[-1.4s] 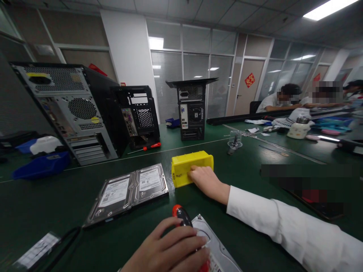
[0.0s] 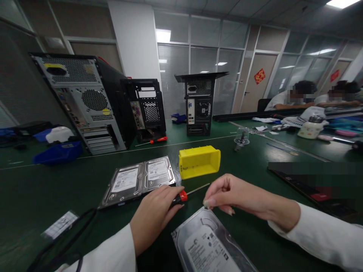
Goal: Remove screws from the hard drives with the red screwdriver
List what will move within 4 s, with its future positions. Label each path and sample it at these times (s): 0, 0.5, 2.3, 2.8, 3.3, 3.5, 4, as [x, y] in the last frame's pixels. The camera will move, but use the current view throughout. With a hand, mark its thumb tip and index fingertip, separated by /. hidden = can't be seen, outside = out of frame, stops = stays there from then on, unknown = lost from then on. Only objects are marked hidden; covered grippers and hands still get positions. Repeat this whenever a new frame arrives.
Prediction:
left hand: [179, 205]/[185, 190] [181, 206]/[189, 201] [175, 210]/[184, 195] [173, 210]/[181, 197] stops
right hand: [205, 204]/[203, 206] outside unknown

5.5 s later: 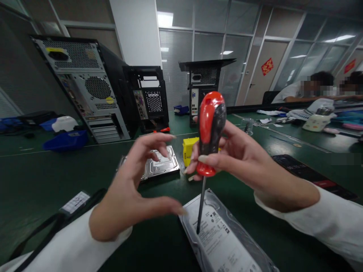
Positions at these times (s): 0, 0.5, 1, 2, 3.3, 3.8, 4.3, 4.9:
red and black screwdriver: [208, 151] [201, 170] [199, 174] [200, 180] [202, 184] [200, 186] [194, 183] [196, 180]
left hand: [187, 214]/[178, 143] [191, 271]/[201, 248] [197, 266]/[202, 248] [196, 263]/[198, 249] [205, 267]/[198, 249] unknown
right hand: [203, 165]/[196, 129] [200, 183]/[198, 131] [197, 186]/[194, 137] [200, 201]/[196, 135] [199, 213]/[184, 162] [193, 231]/[182, 165] [187, 230]/[171, 150] [195, 191]/[185, 145]

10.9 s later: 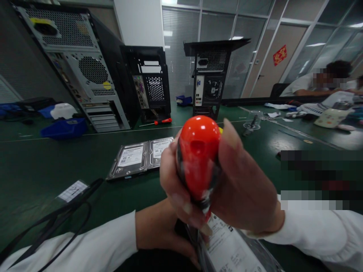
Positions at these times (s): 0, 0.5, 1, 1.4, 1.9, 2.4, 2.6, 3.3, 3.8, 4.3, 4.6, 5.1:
silver hard drive with white label: [231, 246] [233, 246] [232, 246] [232, 244] [231, 241] [231, 243] [231, 243] [233, 246] [233, 246] [236, 252] [236, 254] [233, 253]

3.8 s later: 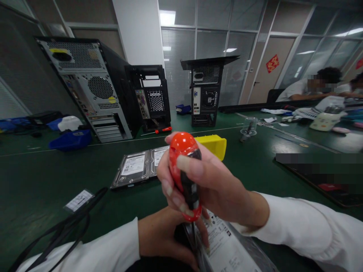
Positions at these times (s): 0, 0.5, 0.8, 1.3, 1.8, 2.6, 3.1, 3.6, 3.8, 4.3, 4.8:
red and black screwdriver: [188, 187] [189, 193] [191, 202] hidden [198, 212] hidden [207, 214] hidden hidden hidden hidden
silver hard drive with white label: [228, 246] [231, 251] [232, 254] [229, 254] [230, 255] [230, 254] [229, 255] stops
left hand: outside/[210, 251] outside/[209, 254] outside/[208, 254] outside/[207, 252] outside/[208, 251] outside/[209, 254] outside/[208, 252] outside/[215, 251] outside/[210, 258] outside/[208, 252] outside/[207, 254]
right hand: [184, 156]/[165, 145] [196, 139]/[166, 154] [200, 140]/[158, 174] unknown

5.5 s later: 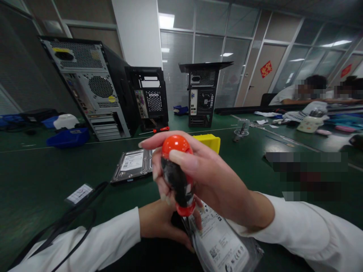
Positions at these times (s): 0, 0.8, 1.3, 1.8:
red and black screwdriver: [181, 184] [187, 179] [182, 181] [183, 184]
right hand: [171, 161]/[149, 149] [184, 148]/[163, 135] [176, 143]/[148, 146] [166, 154]/[149, 144]

